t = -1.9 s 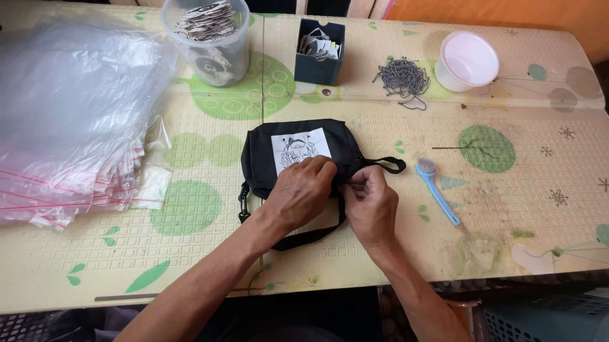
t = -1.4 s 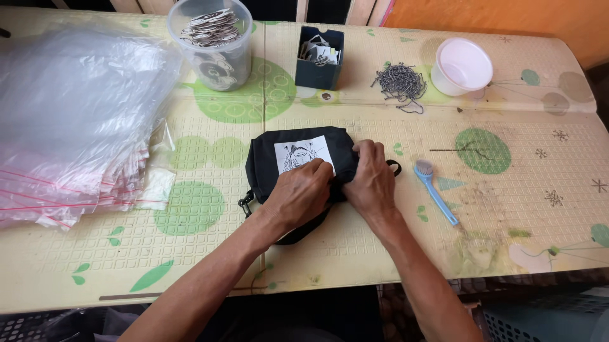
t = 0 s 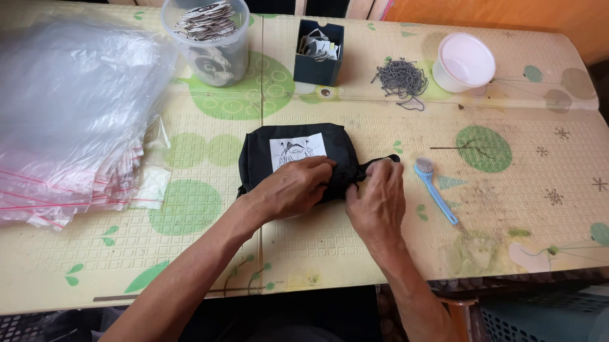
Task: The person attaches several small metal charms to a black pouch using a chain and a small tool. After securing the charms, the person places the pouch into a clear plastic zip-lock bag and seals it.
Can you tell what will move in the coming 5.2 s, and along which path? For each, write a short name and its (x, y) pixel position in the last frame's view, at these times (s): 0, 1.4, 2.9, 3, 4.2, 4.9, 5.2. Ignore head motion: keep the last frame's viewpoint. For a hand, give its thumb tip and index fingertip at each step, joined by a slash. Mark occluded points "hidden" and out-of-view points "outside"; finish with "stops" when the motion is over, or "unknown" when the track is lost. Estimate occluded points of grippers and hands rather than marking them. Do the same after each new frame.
left hand: (323, 190)/(326, 186) (327, 192)/(332, 182) (317, 186)/(327, 187) (315, 187)/(326, 188) (301, 211)/(308, 201) (332, 207)/(334, 197) (329, 207)/(325, 204)
right hand: (355, 188)/(370, 174) (346, 199)/(369, 172) (309, 218)/(321, 212) (311, 215)/(322, 214) (336, 207)/(354, 205) (360, 191)/(368, 150) (349, 167)/(356, 158)

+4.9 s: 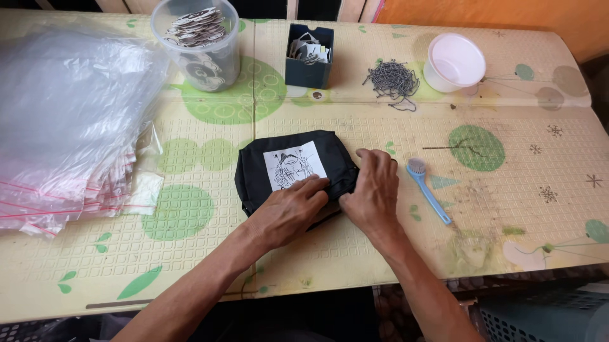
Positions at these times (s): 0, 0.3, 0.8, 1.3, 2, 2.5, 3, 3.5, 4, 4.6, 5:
left hand: (324, 210)/(325, 200) (321, 209)/(317, 206) (318, 206)/(315, 202) (313, 208)/(315, 209) (308, 211)/(315, 207) (309, 214)/(315, 210) (308, 213)/(316, 210) (308, 212)/(319, 210) (307, 207)/(311, 203) (304, 215)/(312, 212) (307, 221)/(313, 216)
right hand: (352, 193)/(359, 152) (342, 169)/(348, 160) (348, 189)/(348, 165) (349, 198)/(348, 195) (351, 199)/(347, 193) (342, 202)/(355, 197) (346, 204)/(347, 206) (348, 202)/(348, 203) (319, 213)/(328, 211) (339, 208)/(346, 215) (344, 209)/(353, 212)

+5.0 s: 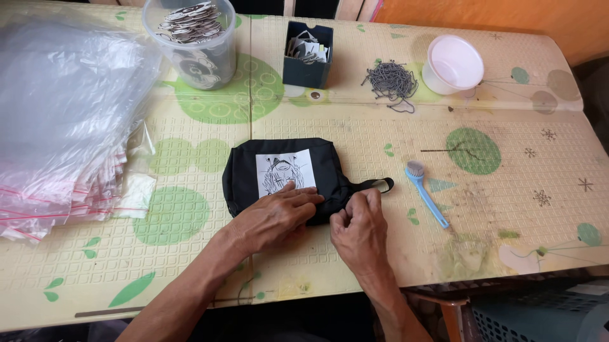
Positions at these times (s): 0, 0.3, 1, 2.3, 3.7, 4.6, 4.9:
black pouch with white printed patch: (285, 180) (289, 182) (288, 171) stops
short metal ball chain: (402, 106) (402, 106) (402, 106) (403, 106) (304, 148) (299, 138) (299, 139)
left hand: (305, 225)/(312, 220) (286, 170)/(284, 157) (266, 155)/(263, 135) (295, 155)/(294, 131) (305, 159)/(308, 145) (297, 136)/(291, 125) (296, 138)/(293, 128)
right hand: (343, 213)/(352, 216) (312, 180)/(316, 158) (300, 173)/(315, 145) (416, 110)/(415, 111) (305, 157)/(313, 142) (301, 139)/(301, 136) (301, 137)/(301, 135)

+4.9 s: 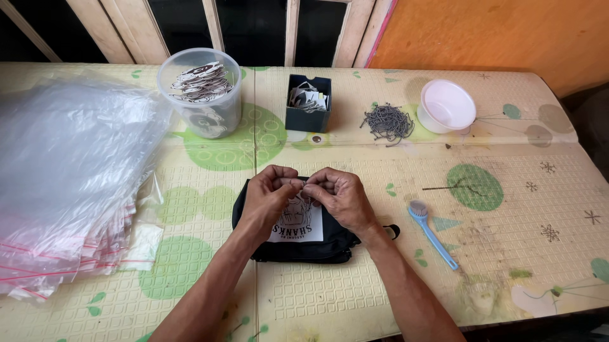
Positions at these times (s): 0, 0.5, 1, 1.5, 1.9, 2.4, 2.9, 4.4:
short metal ball chain: (303, 190) (303, 193) (303, 189) (308, 188) (307, 187) (307, 189) (320, 204) (374, 264)
left hand: (299, 186)/(296, 177) (303, 186)/(296, 177) (302, 183)/(297, 179) (306, 187)/(298, 173) (302, 183)/(298, 175) (305, 185)/(300, 179) (317, 192)/(311, 185) (350, 257)/(346, 242)
right hand: (305, 185)/(304, 183) (304, 191)/(301, 190) (305, 185)/(300, 186) (310, 184)/(307, 189) (303, 191)/(305, 178) (313, 188)/(307, 189) (320, 202)/(317, 197) (365, 256)/(365, 261)

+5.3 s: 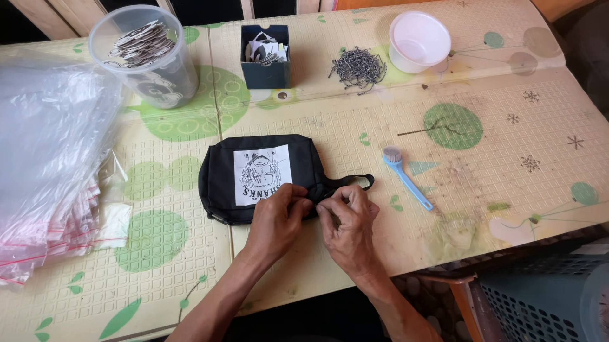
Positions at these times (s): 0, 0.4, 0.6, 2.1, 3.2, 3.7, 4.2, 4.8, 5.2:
right hand: (319, 204)/(319, 212) (318, 205)/(318, 212) (316, 205)/(318, 213) (309, 205)/(308, 199) (308, 205)/(306, 205) (307, 204)/(305, 204) (306, 206)/(302, 200) (317, 209)/(304, 201) (305, 207)/(304, 206)

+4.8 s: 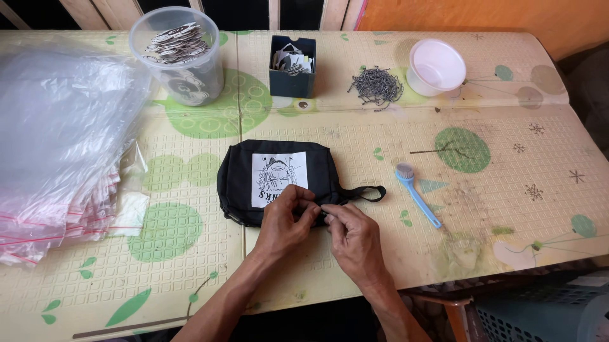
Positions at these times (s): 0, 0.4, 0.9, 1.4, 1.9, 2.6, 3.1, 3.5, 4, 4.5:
short metal ball chain: (324, 211) (332, 217) (334, 215) (334, 214) (336, 214) (336, 214) (336, 213) (336, 215) (335, 215) (340, 211)
skull-and-crossbones paper tag: hidden hidden hidden hidden hidden (175, 34) (152, 22) (243, 129) (274, 164) (314, 198)
left hand: (316, 208)/(311, 200) (315, 209)/(311, 201) (315, 207)/(312, 197) (316, 207)/(311, 198) (171, 37)/(162, 15) (161, 38)/(167, 39) (127, 17)/(128, 7) (240, 143)/(221, 106) (262, 180)/(281, 163) (303, 208)/(311, 203)

